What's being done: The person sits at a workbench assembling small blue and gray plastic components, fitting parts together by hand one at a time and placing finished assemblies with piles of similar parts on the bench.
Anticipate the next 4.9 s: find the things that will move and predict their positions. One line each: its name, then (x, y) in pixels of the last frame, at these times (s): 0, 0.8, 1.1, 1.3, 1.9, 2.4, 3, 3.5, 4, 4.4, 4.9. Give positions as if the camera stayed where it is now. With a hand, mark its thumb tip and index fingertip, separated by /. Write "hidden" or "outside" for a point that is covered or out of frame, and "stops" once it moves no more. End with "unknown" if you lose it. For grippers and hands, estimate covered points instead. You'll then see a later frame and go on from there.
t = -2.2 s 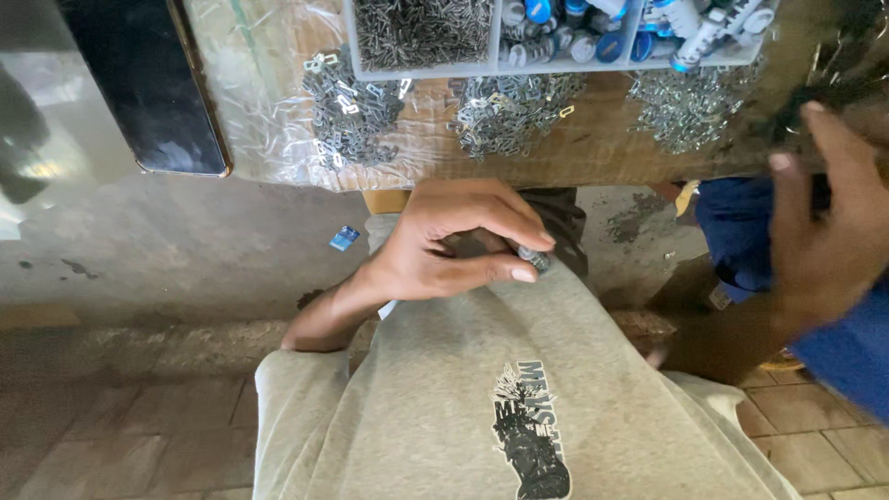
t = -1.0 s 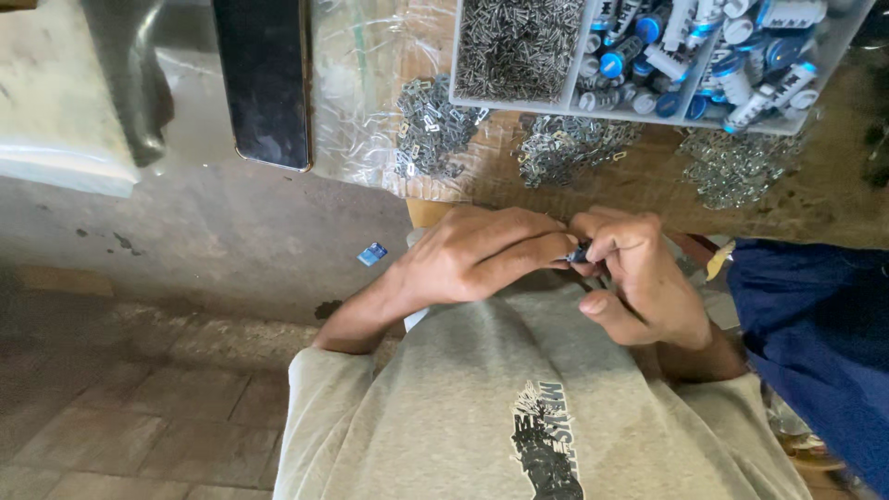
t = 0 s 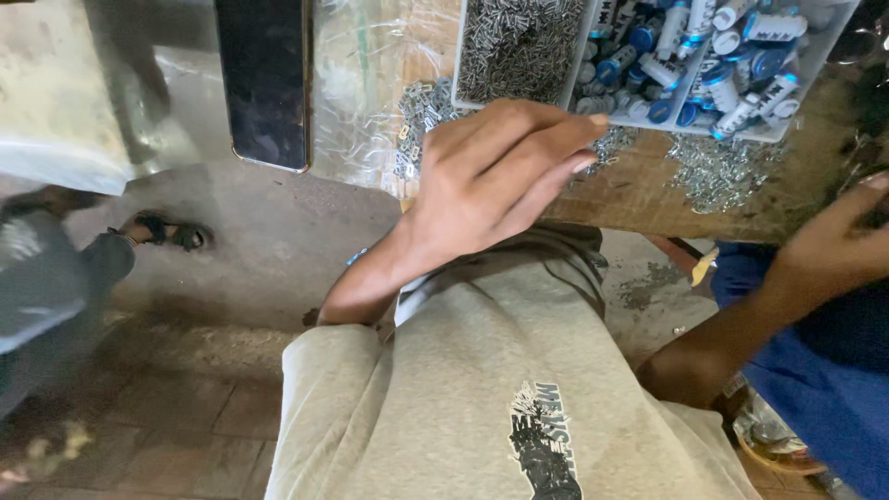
gray lock cylinder with blue cap: hidden (454, 54) (413, 69) (450, 71) (531, 97) (534, 110) (525, 103) (528, 116) (520, 113) (512, 108) (466, 82)
key with black head: (734, 235) (798, 201) (798, 201) (798, 201) (798, 201) (798, 201) (798, 201) (798, 201) (798, 201) hidden hidden
left hand: (588, 161)/(589, 129) (469, 75)/(453, 46) (435, 82)/(415, 63) (457, 91)/(433, 59) (515, 117)/(509, 75) (519, 126)/(518, 87) (520, 127)/(514, 92) (516, 131)/(514, 91) (507, 131)/(501, 94) (500, 126)/(495, 89) (455, 98)/(444, 64)

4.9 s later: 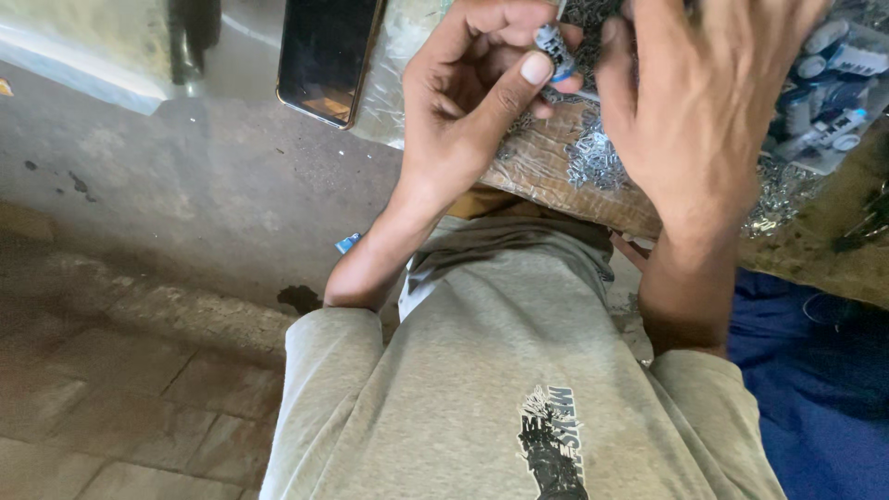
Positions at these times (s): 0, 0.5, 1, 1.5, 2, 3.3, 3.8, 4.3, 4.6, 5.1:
gray lock cylinder with blue cap: (553, 51) (605, 62) (617, 81) (618, 86) (616, 93) (607, 103) (577, 119) (537, 161) (563, 219) (581, 247)
left hand: (536, 67)/(535, 27) (584, 80)/(592, 35) (601, 103)/(607, 61) (602, 108)/(614, 67) (606, 113)/(617, 76) (582, 105)/(591, 75) (555, 115)/(559, 93) (529, 166)/(524, 136) (547, 221)/(555, 192) (567, 251)/(580, 222)
right hand: (647, 54)/(653, 13) (663, 50)/(681, 59) (633, 76)/(658, 81) (645, 90)/(656, 89) (642, 88)/(650, 93) (679, 118)/(725, 97) unknown

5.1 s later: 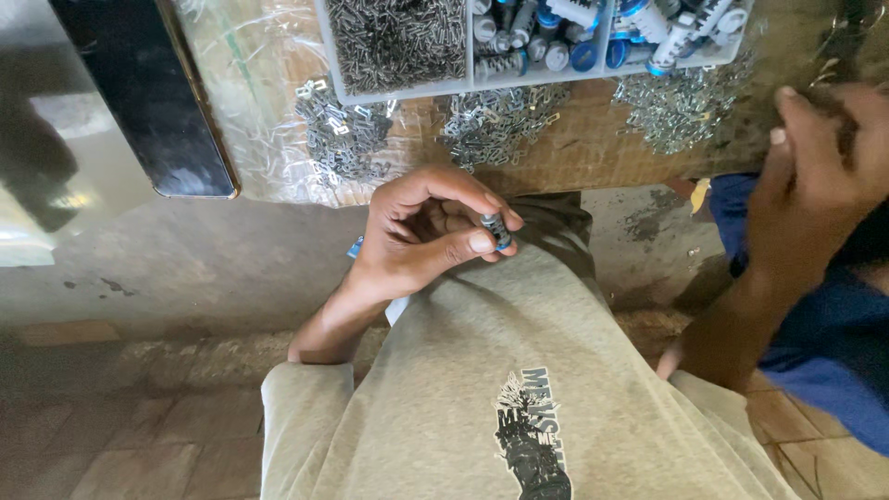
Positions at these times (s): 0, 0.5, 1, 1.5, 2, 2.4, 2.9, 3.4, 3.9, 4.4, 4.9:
gray lock cylinder with blue cap: (496, 231) (518, 226) (535, 232) (542, 226) (554, 229) (535, 226) (535, 229) (535, 233) (493, 225) (509, 224) (535, 266)
left hand: (484, 240)/(485, 205) (504, 234)/(510, 202) (524, 243)/(533, 210) (538, 245)/(549, 211) (552, 249)/(562, 218) (532, 241)/(539, 214) (530, 244)/(541, 214) (529, 249)/(539, 218) (491, 242)/(495, 209) (503, 240)/(510, 207) (525, 275)/(535, 246)
right hand: (792, 148)/(793, 119) (598, 197)/(625, 157) (579, 199)/(589, 207) (543, 231)/(568, 226) (592, 188)/(626, 138) (582, 197)/(614, 167) (590, 209)/(606, 204) (537, 234)/(557, 232) (525, 204)/(539, 171) (547, 205)/(560, 207) (522, 268)/(550, 250)

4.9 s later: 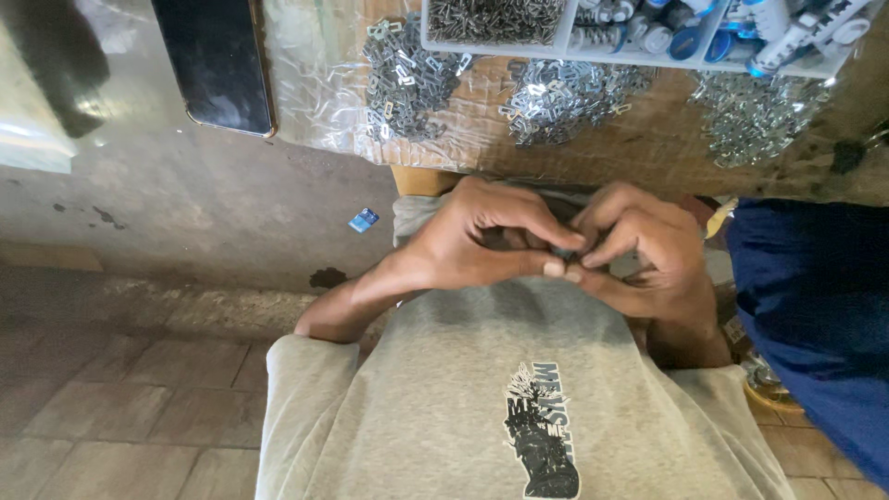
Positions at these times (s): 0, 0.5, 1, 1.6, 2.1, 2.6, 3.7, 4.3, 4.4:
gray lock cylinder with blue cap: (567, 257) (543, 213) (552, 217) (414, 188) (454, 191) (448, 188) (451, 191) (448, 214) (418, 206)
left hand: (554, 265)/(571, 237) (533, 225)/(544, 197) (544, 228)/(556, 197) (411, 191)/(404, 162) (445, 197)/(445, 168) (439, 193)/(441, 164) (442, 194)/(443, 166) (443, 221)/(445, 200) (417, 201)/(415, 182)
right hand: (555, 257)/(586, 244) (574, 200)/(580, 203) (554, 209)/(577, 209) (464, 180)/(467, 145) (497, 164)/(503, 161) (481, 183)/(483, 182) (479, 177)/(480, 174) (451, 207)/(468, 174) (443, 190)/(455, 151)

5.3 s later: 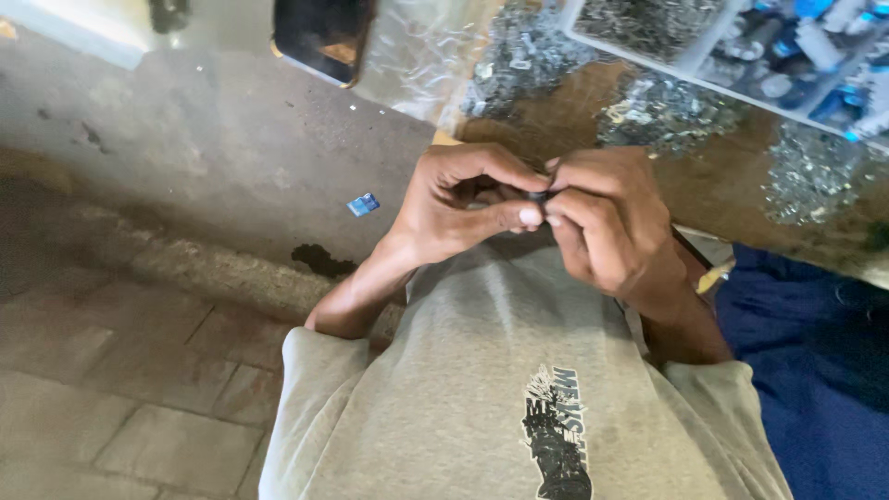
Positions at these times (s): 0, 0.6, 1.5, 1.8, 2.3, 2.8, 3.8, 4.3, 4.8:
gray lock cylinder with blue cap: (539, 200) (548, 218) (596, 232) hidden hidden hidden hidden hidden hidden
gray lock cylinder with blue cap: hidden hidden hidden hidden hidden (836, 44) (639, 7) (655, 43) (651, 42)
key with black head: hidden outside (622, 254) hidden hidden hidden hidden hidden hidden
left hand: (531, 211)/(540, 186) (547, 235)/(536, 207) (584, 249)/(601, 220) (579, 211)/(583, 191) (679, 145)/(691, 113) (764, 112)/(794, 60) (612, 30)/outside (631, 59)/(644, 13) (629, 68)/(638, 25)
right hand: (545, 209)/(560, 205) (866, 265)/outside (613, 299)/(608, 242) (843, 320)/(790, 263) outside (831, 185)/(863, 145) (722, 13)/outside (701, 37)/(708, 39) (681, 48)/(690, 54)

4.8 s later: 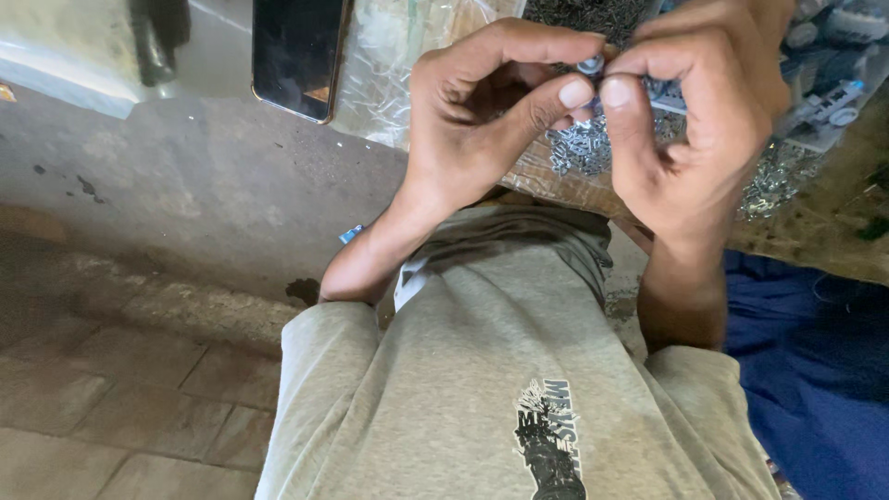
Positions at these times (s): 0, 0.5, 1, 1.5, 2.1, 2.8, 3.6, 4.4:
gray lock cylinder with blue cap: (592, 69) (594, 68) (590, 56) (527, 27) (552, 33) (572, 44) (589, 64) (539, 33)
left hand: (576, 93)/(578, 55) (573, 91)/(577, 48) (572, 82)/(574, 43) (519, 47)/(509, 14) (538, 49)/(536, 12) (555, 62)/(554, 26) (573, 84)/(578, 44) (517, 46)/(517, 15)
right hand: (618, 73)/(628, 77) (630, 60)/(651, 68) (609, 71)/(626, 68) (644, 18)/outside outside (622, 6)/(647, 12) (614, 52)/(629, 64) (638, 25)/(636, 1)

